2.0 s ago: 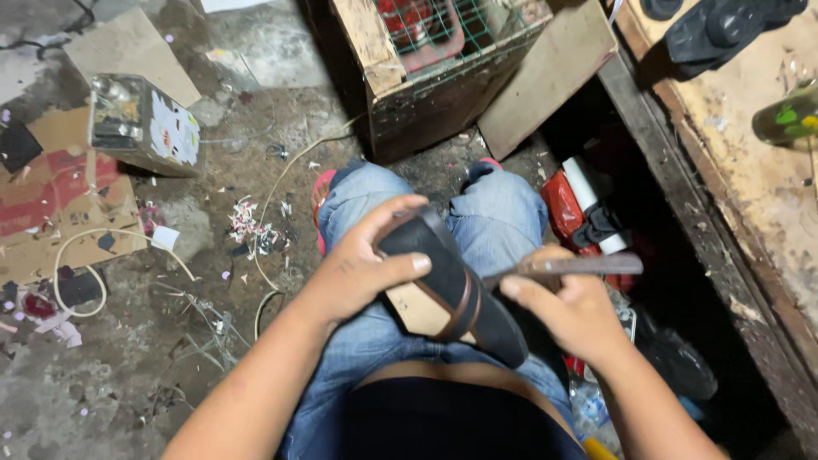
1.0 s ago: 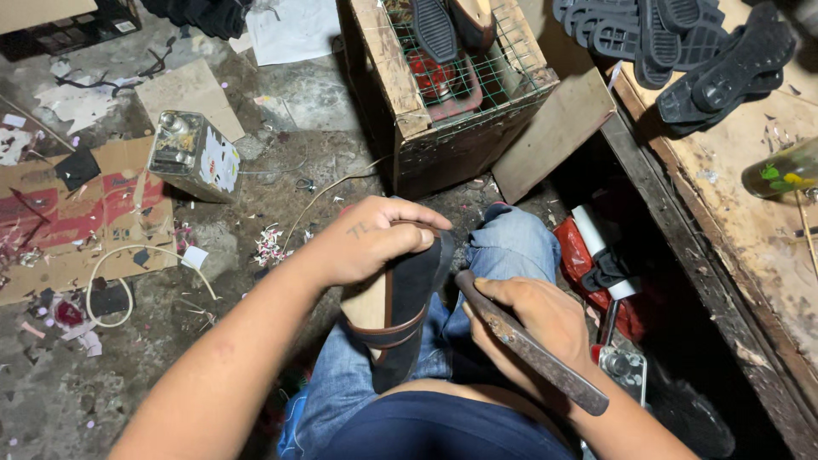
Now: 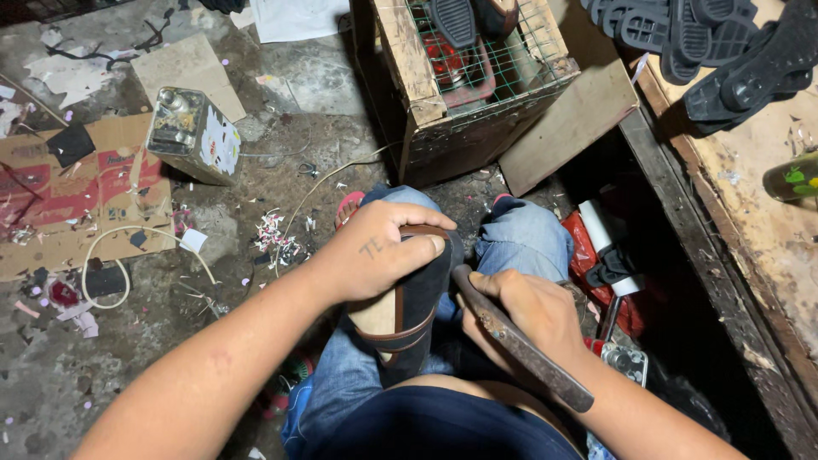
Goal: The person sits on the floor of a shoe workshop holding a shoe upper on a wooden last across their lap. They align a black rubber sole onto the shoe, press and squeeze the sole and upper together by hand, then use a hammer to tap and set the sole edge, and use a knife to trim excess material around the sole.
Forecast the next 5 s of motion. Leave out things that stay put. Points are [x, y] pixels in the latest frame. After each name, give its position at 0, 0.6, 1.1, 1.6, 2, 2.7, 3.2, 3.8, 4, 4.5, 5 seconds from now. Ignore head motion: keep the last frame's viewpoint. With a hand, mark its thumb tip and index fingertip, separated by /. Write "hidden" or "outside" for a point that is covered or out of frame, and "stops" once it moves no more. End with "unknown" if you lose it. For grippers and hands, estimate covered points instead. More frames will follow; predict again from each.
black shoe with brown trim on a wooden last: [406, 307] [428, 310] [453, 342] [454, 338] [458, 364] [417, 278] [432, 278] [434, 287] [437, 290] [438, 295] [409, 306]
cobbler's hammer with long metal head: [518, 340] [566, 347] [552, 404] [601, 360] [605, 409] [606, 354] [544, 361] [565, 359] [541, 378] [564, 357] [531, 408]
left hand: [430, 248]/[446, 232] [445, 310]/[465, 266] [466, 371]/[478, 300] [457, 365]/[486, 309] [471, 384]/[493, 332] [421, 314]/[449, 242] [444, 329]/[464, 231] [437, 323]/[470, 256] [444, 324]/[478, 258] [449, 337]/[485, 269] [380, 297]/[432, 287]
right hand: [468, 303]/[483, 285] [490, 329]/[511, 308] [508, 376]/[526, 361] [520, 362]/[540, 342] [523, 388]/[560, 378] [515, 340]/[543, 321] [475, 321]/[487, 306] [495, 328]/[513, 308] [505, 340]/[515, 318] [495, 334]/[524, 312] [493, 392]/[497, 378]

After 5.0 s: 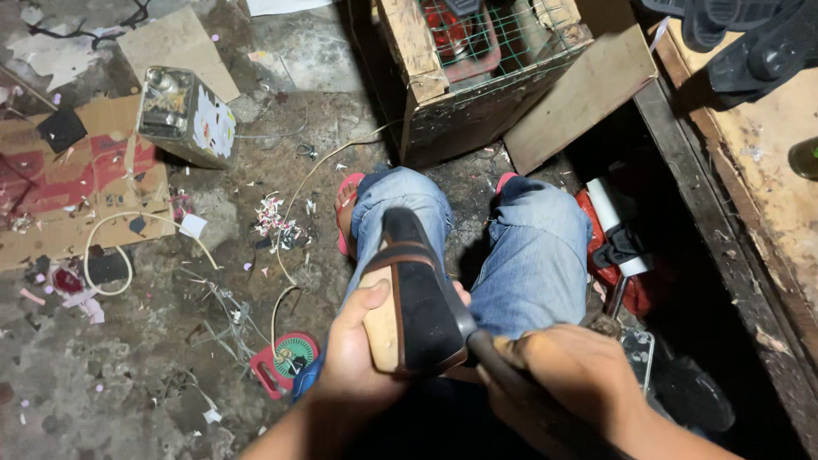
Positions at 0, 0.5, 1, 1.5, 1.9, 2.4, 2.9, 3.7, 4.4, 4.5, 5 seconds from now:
black shoe with brown trim on a wooden last: [412, 296] [399, 221] [389, 204] [404, 207] [401, 204] [401, 199] [412, 212] [399, 281] [405, 274] [404, 273] [411, 275]
cobbler's hammer with long metal head: [537, 396] [533, 326] [512, 291] [507, 289] [509, 242] [496, 208] [522, 264] [501, 256] [496, 264] [493, 255] [479, 166]
left hand: [381, 288]/[435, 276] [375, 229]/[403, 200] [367, 218]/[396, 190] [388, 230]/[412, 206] [385, 224]/[410, 203] [384, 223]/[410, 202] [405, 248]/[433, 225] [406, 190]/[380, 181] [404, 181]/[380, 175] [404, 181]/[379, 176] [407, 174]/[385, 184]
right hand: [498, 380]/[502, 367] [473, 303]/[497, 295] [452, 283]/[476, 273] [455, 290]/[475, 278] [456, 265]/[467, 259] [450, 222]/[465, 223] [475, 269]/[489, 260] [459, 273]/[468, 279] [450, 269]/[467, 265] [450, 260]/[466, 256] [428, 194]/[439, 200]

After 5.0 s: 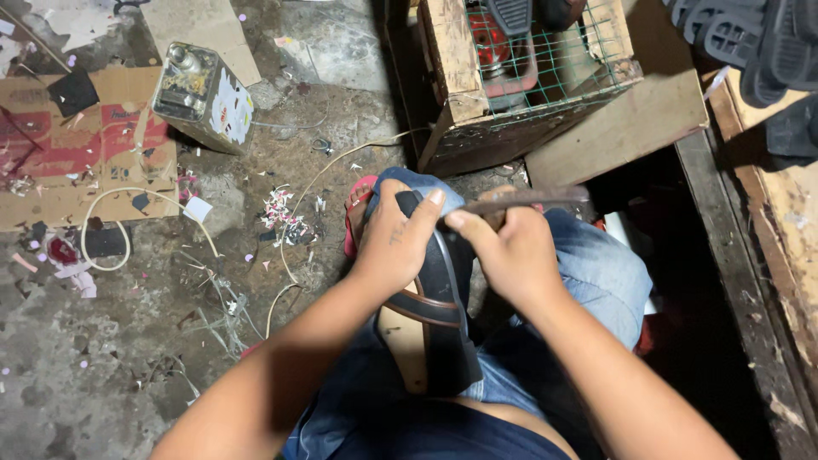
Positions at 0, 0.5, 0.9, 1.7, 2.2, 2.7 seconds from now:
cobbler's hammer with long metal head: [514, 201] [501, 278] [507, 267] [486, 347] [480, 331] [486, 343]
left hand: [436, 197]/[410, 203] [432, 201]/[410, 205] [423, 197]/[402, 202] [429, 222]/[402, 208] [435, 221]/[399, 210] [437, 221]/[393, 206]
right hand: [457, 223]/[467, 229] [447, 289]/[478, 264] [494, 282]/[512, 244] [451, 343]/[458, 302] [450, 331]/[458, 292] [454, 335]/[460, 299]

